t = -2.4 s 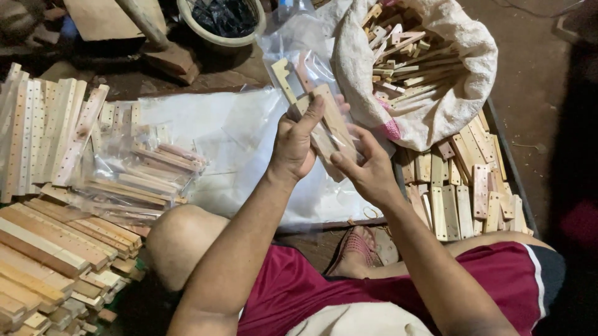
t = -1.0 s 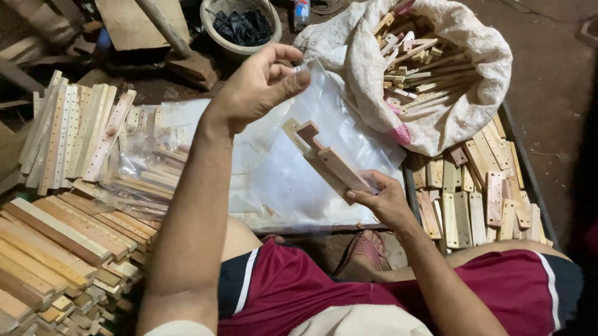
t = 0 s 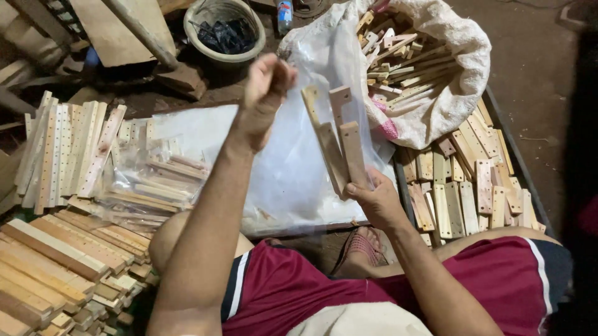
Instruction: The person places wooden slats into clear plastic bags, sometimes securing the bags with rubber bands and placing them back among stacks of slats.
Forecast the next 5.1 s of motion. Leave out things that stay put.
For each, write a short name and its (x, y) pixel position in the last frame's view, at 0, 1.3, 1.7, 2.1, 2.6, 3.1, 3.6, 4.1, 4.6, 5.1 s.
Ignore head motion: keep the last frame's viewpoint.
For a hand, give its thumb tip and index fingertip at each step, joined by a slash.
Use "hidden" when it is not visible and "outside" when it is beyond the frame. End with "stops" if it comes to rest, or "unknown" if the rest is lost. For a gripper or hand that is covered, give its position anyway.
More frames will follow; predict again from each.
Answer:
clear plastic bag of wooden slats: (336, 135) (296, 151) (210, 147) (153, 183) (147, 178) (170, 176) stops
clear plastic bag: hidden hidden hidden hidden hidden hidden hidden hidden (340, 141) (334, 155)
left hand: (285, 84)/(282, 54) (306, 170)/(309, 161) (224, 153)/(217, 149) (176, 187)/(167, 188) (157, 194)/(159, 193) (248, 146)/(264, 146) (291, 147)/(294, 145) (279, 139)/(283, 138) (331, 107)/(340, 127) (314, 115)/(326, 121)
right hand: (347, 191)/(346, 169) (329, 75)/(331, 53) (243, 180)/(246, 168) (182, 193)/(190, 188) (179, 184)/(182, 169) (254, 162)/(252, 146) (326, 160)/(337, 157) (334, 151)/(333, 152) (331, 157)/(341, 156) (338, 141)/(349, 149)

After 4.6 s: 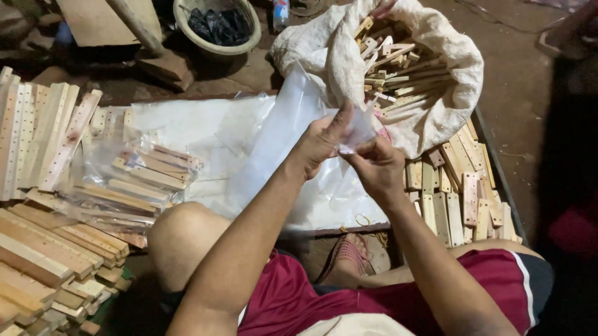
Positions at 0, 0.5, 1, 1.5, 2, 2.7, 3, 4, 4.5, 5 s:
clear plastic bag: (355, 135) (348, 150) (355, 148) (355, 159) (352, 151) (342, 149) (344, 143) (378, 147) (395, 153) (392, 152)
short flat wooden slat: hidden hidden hidden hidden hidden hidden hidden (418, 165) (428, 164) (442, 143)
left hand: (355, 100)/(354, 120) (335, 106)/(340, 113) (336, 109)/(332, 115) (356, 145)/(343, 111) (331, 115)/(337, 116) (336, 111)/(325, 126) (342, 122)/(338, 128) (372, 124)/(371, 130) (392, 135)/(393, 134) (387, 129)/(387, 130)
right hand: (343, 152)/(354, 151) (354, 135)/(363, 145) (384, 127)/(377, 140) (388, 146)/(385, 161) (376, 140)/(377, 153) (364, 130)/(364, 131) (341, 126)/(359, 116) (410, 171)/(423, 171) (441, 177)/(440, 182) (480, 139)/(477, 148)

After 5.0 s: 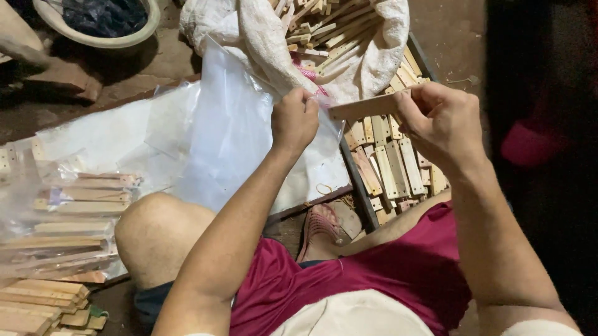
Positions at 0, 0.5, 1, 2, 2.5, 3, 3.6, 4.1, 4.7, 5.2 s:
clear plastic bag: (325, 126) (322, 115) (327, 114) (330, 120) (326, 121) (320, 114) (307, 119) (314, 130) (318, 122) (320, 114)
short flat olive wooden slat: hidden hidden hidden (399, 131) (334, 120) hidden hidden hidden hidden hidden
left hand: (313, 103)/(315, 104) (318, 96)/(318, 95) (313, 98)/(313, 100) (321, 98)/(323, 98) (322, 97)/(323, 97) (314, 96)/(315, 96) (299, 96)/(303, 95) (300, 106)/(304, 105) stops
right hand: (399, 95)/(399, 105) (326, 127)/(334, 126) (350, 94)/(360, 107) (420, 123)/(423, 128) (340, 113)/(353, 123) (319, 120)/(328, 119) (310, 102)/(310, 101) (326, 132)/(314, 118) (325, 121)/(334, 107) (342, 99)/(347, 96)

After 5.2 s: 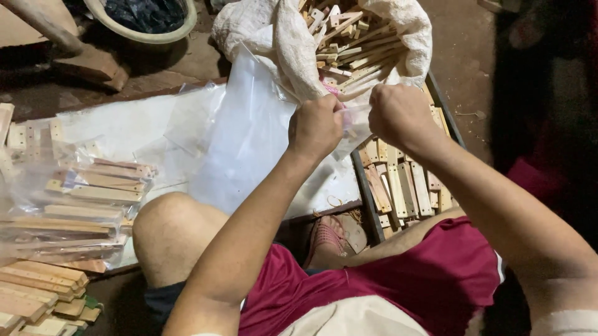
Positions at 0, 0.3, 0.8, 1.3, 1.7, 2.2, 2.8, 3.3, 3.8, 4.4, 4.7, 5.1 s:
clear plastic bag: (353, 126) (359, 121) (342, 123) (330, 90) (314, 84) (314, 85) (326, 71) (331, 61) (330, 59) (330, 64) (332, 79) (328, 98)
long pinkish notched wooden slat: hidden hidden hidden hidden hidden hidden hidden hidden hidden (365, 33) (359, 72) (326, 80)
left hand: (341, 115)/(343, 115) (342, 112)/(344, 110) (331, 109)/(333, 109) (313, 80)/(316, 81) (295, 72)/(299, 74) (296, 74)/(300, 75) (312, 66)/(312, 67) (321, 54)/(322, 54) (318, 55)/(320, 55) (319, 59)/(320, 59) (314, 68)/(320, 62) (322, 82)/(327, 78)
right hand: (375, 115)/(379, 113) (378, 110)/(373, 105) (347, 120)/(349, 105) (356, 64)/(356, 58) (326, 73)/(324, 67) (302, 73)/(307, 65) (324, 74)/(330, 67) (323, 78)/(325, 75) (328, 58)/(330, 60) (384, 60)/(379, 63) (411, 74)/(420, 78) (335, 84)/(331, 80)

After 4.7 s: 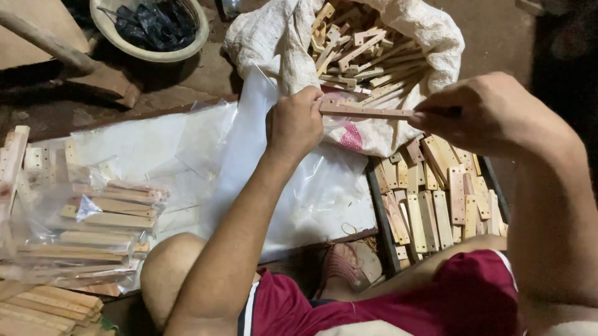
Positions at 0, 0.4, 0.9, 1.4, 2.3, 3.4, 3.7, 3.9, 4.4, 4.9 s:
clear plastic bag: (335, 117) (330, 141) (326, 142) (323, 129) (329, 108) (331, 105) stops
long pinkish notched wooden slat: (364, 112) (327, 122) hidden hidden hidden hidden hidden hidden hidden hidden
left hand: (315, 105)/(321, 98) (323, 124)/(329, 119) (318, 121)/(326, 116) (312, 112)/(318, 109) (316, 105)/(323, 105) stops
right hand: (424, 119)/(434, 121) (337, 127)/(333, 123) (327, 125)/(328, 110) (360, 115)/(361, 119) (347, 57)/(361, 52) (339, 94)/(339, 81) (367, 125)/(363, 123) (365, 58)/(365, 50) (363, 66)/(362, 73) (373, 58)/(374, 34)

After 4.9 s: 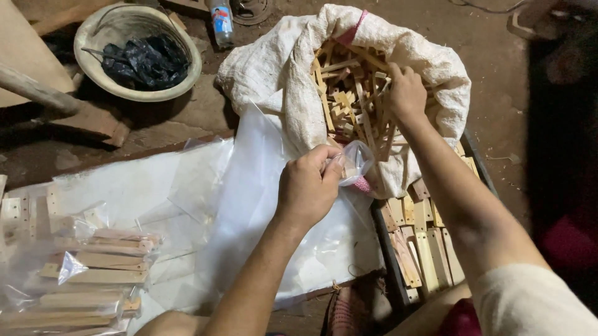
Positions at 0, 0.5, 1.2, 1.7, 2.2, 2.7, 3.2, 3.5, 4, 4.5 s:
clear plastic bag: (353, 163) (356, 167) (354, 185) (332, 215) (339, 208) (343, 184) (347, 205) (335, 215) (346, 241) (307, 273)
short flat wooden slat: hidden hidden hidden hidden hidden (352, 240) (356, 259) (360, 265) (361, 302) (337, 315)
short flat olive wooden slat: hidden hidden hidden hidden hidden (358, 234) (362, 251) (364, 257) (369, 292) (345, 306)
long pinkish notched wooden slat: hidden hidden hidden hidden hidden (332, 203) (350, 216) (342, 231) (340, 288) (318, 295)
long pale notched wooden slat: hidden (394, 107) (435, 180) (395, 181) (355, 183) (316, 184) (337, 211) (320, 221) (321, 283) (299, 297)
left hand: (336, 162)/(344, 162) (336, 161)/(344, 160) (338, 172)/(340, 171) (328, 184)/(332, 180) (274, 164)/(279, 154) (349, 202)/(326, 203) (344, 251)/(333, 226) (347, 255)/(331, 235) (373, 315)/(334, 233) (308, 284)/(303, 301)
right hand: (387, 91)/(389, 66) (394, 144)/(399, 133) (495, 157)/(489, 149) (335, 189)/(349, 213) (358, 169)/(352, 183) (400, 88)/(371, 100) (338, 272)/(340, 261) (348, 271)/(351, 263) (336, 285)/(337, 272) (313, 302)/(319, 276)

